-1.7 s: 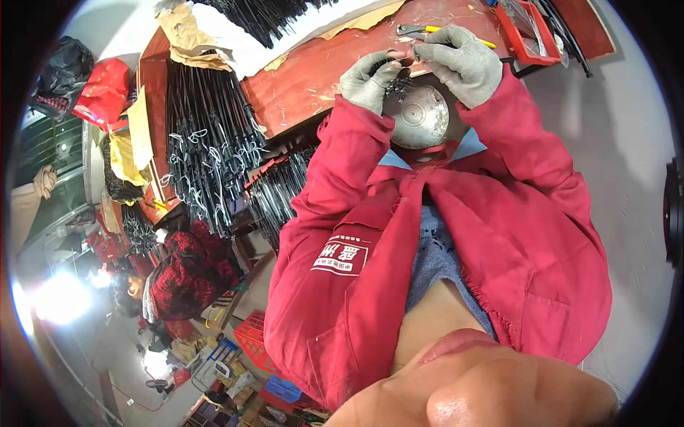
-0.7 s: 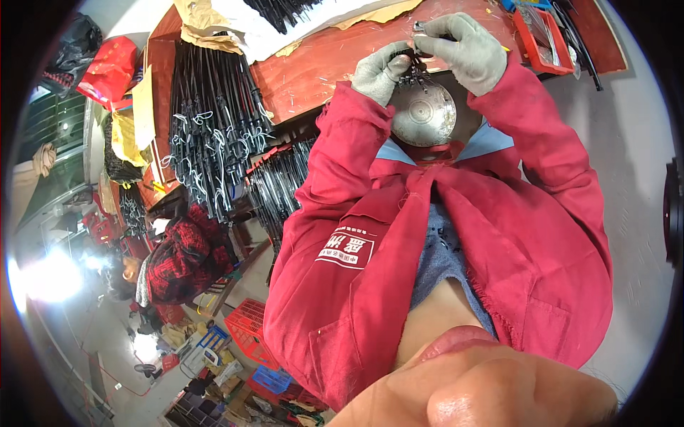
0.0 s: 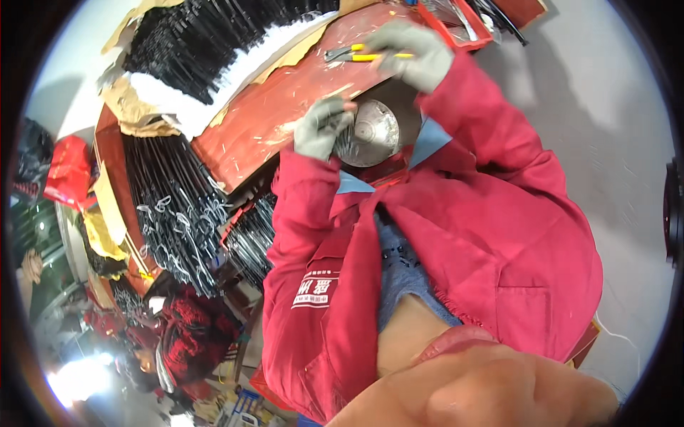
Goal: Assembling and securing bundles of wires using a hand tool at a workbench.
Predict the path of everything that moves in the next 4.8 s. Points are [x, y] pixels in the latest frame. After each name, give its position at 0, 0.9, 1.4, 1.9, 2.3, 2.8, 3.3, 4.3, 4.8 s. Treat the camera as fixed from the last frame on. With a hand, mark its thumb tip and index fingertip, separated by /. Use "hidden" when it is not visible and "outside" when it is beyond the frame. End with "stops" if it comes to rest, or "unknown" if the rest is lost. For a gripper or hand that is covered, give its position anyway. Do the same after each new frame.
bundle of black umbrella ribs: [344, 137] [363, 154] [360, 155] [370, 155] [359, 155] [363, 153] [354, 154] [316, 48] [323, 68]
left hand: [346, 116]/[348, 103] [368, 153]/[375, 134] [364, 154]/[372, 135] [363, 153]/[368, 133] [366, 150]/[373, 134] [366, 147]/[370, 133] [354, 142]/[358, 127] [237, 175]/[228, 171] [214, 181]/[225, 162]
right hand: [390, 57]/[381, 48] [375, 86]/[360, 83] [361, 95]/[354, 89] [353, 92]/[346, 88] [350, 102]/[337, 98] [360, 95]/[351, 91] [392, 175]/[389, 167] [312, 36]/[304, 31] [320, 68]/[308, 58]

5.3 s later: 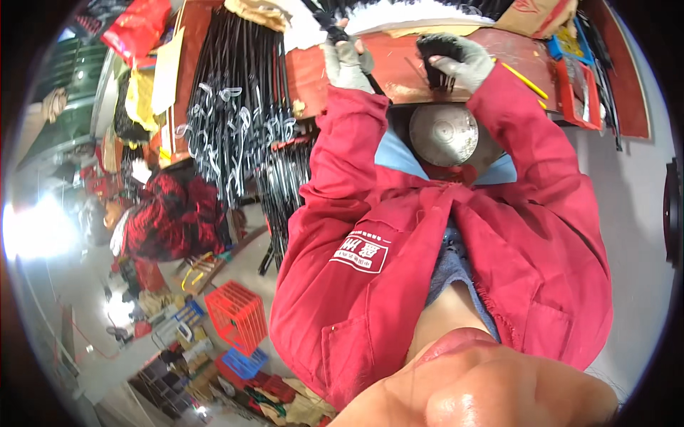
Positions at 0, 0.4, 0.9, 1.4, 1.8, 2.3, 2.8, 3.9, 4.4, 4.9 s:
bundle of black umbrella ribs: [437, 61] [432, 60] [437, 64] [439, 67] [447, 65] [446, 69] [445, 67] [449, 75] [432, 63] [430, 70]
black umbrella shaft: [338, 36] [397, 19] [412, 21] [424, 26] [431, 25] [432, 32] [435, 35] [432, 41] [418, 32] [408, 27]
left hand: [341, 47]/[344, 29] [409, 34]/[396, 8] [418, 36]/[406, 11] [418, 40]/[421, 22] [427, 39]/[417, 20] [421, 42]/[423, 29] [429, 36]/[442, 31] [466, 75]/[443, 43] [454, 60]/[437, 34] [420, 36]/[421, 19]
right hand: [433, 62]/[423, 44] [433, 63]/[424, 48] [434, 61]/[429, 49] [445, 60]/[443, 54] [451, 58]/[448, 51] [447, 63]/[445, 56] [444, 64]/[440, 49] [460, 79]/[455, 68] [422, 83]/[423, 61] [450, 51]/[449, 37]

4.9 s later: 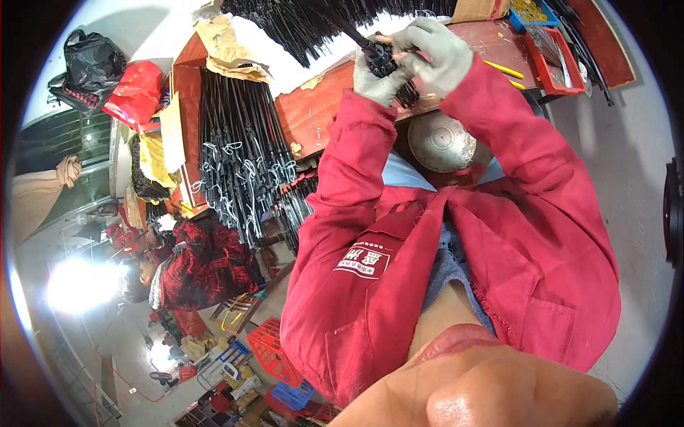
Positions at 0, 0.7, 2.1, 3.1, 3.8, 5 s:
bundle of black umbrella ribs: [400, 85] [399, 85] [384, 83] [387, 90] [379, 90] [390, 91]
black umbrella shaft: [370, 49] [367, 54] [367, 62] [369, 72] [361, 73] [370, 68]
yellow-handled pliers: [495, 70] [495, 70] [437, 81] [442, 92] [430, 109] [439, 91]
left hand: [382, 55]/[380, 37] [392, 58]/[385, 29] [359, 53]/[375, 50] [374, 68]/[385, 65] [376, 73]/[380, 68] [405, 86]/[391, 67]
right hand: [410, 63]/[405, 49] [401, 64]/[392, 54] [462, 96]/[447, 69] [480, 108]/[464, 82] [474, 126]/[459, 85] [458, 117]/[449, 102]

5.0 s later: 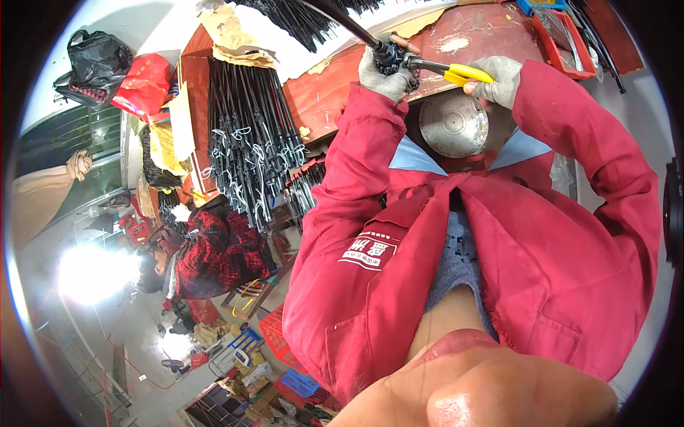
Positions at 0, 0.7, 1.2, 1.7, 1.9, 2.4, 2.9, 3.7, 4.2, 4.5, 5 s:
bundle of black umbrella ribs: [401, 70] [401, 72] [403, 67] [401, 62] [476, 47] [444, 90] [435, 101] [418, 113] [413, 117] stops
black umbrella shaft: [379, 48] [383, 50] [386, 46] [332, 74] [405, 101] [435, 77] [427, 82] [406, 94] [401, 100] stops
left hand: [416, 66]/[401, 46] [415, 69]/[405, 47] [417, 63]/[404, 41] [389, 58]/[361, 47] [452, 104]/[452, 79] [448, 92]/[431, 65] [434, 91]/[414, 69] [420, 101]/[406, 82] [414, 112]/[397, 88] [416, 119]/[404, 90] [416, 115]/[406, 92]
right hand: [472, 98]/[462, 83] [468, 97]/[463, 86] [463, 90]/[451, 69] [452, 91]/[450, 79] [486, 72]/[482, 70] [451, 103]/[443, 86] [448, 113]/[439, 79] [436, 114]/[424, 83] [433, 119]/[416, 89] [430, 113]/[414, 86] [420, 119]/[411, 88]

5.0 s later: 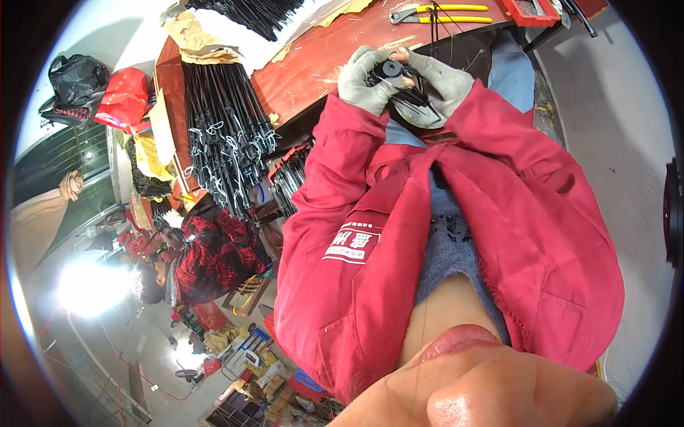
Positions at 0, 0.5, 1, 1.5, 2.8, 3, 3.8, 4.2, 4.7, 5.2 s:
bundle of black umbrella ribs: [408, 88] [403, 81] [411, 82] [407, 75] [400, 71] [406, 75] [400, 81] [404, 71] [412, 79] [406, 86]
black umbrella shaft: [392, 69] [390, 62] [403, 70] [395, 51] [381, 48] [386, 52] [369, 63] [384, 57] [393, 65] [389, 70]
yellow-handled pliers: [433, 15] [433, 15] [433, 15] [433, 15] [433, 15] [433, 15] [425, 4] [445, 5] [449, 54] [447, 67]
left hand: [410, 84]/[397, 60] [411, 75]/[389, 54] [393, 74]/[396, 38] [395, 60]/[389, 36] [401, 59]/[386, 24] [403, 61]/[393, 27] [389, 57]/[373, 47] [409, 53]/[377, 37] [438, 78]/[407, 38] [425, 94]/[415, 48]
right hand: [415, 88]/[402, 54] [410, 83]/[403, 50] [430, 72]/[419, 52] [419, 71]/[416, 66] [406, 67]/[406, 67] [408, 65]/[405, 65] [438, 23]/[434, 13] [464, 10]/outside [475, 69]/[455, 44] [473, 72]/[440, 49]

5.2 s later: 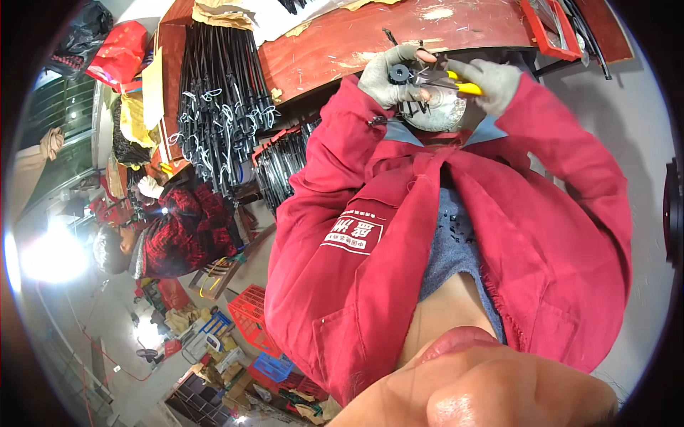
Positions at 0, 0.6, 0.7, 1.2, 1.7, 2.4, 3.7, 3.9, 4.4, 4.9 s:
bundle of black umbrella ribs: [411, 92] [393, 92] [390, 93] [385, 98] [385, 92] [398, 93] [400, 86] [402, 97] [408, 88] [414, 82]
black umbrella shaft: [399, 74] [377, 77] [372, 78] [367, 82] [367, 78] [381, 76] [378, 66] [388, 89] [397, 78] [407, 73]
yellow-handled pliers: [454, 82] [438, 96] [434, 90] [428, 93] [429, 87] [439, 80] [467, 38] stops
left hand: [428, 102]/[427, 59] [387, 98]/[397, 60] [390, 101]/[401, 64] [394, 110]/[399, 65] [398, 108]/[400, 62] [419, 96]/[408, 48] [413, 78]/[399, 50] [421, 90]/[406, 76] [427, 83]/[419, 70] [432, 80]/[424, 67]
right hand: [473, 90]/[448, 63] [494, 117]/[466, 83] [486, 122]/[461, 93] [474, 119]/[453, 83] [479, 107]/[462, 67] [468, 95]/[457, 75] [484, 38]/[480, 18] outside outside outside

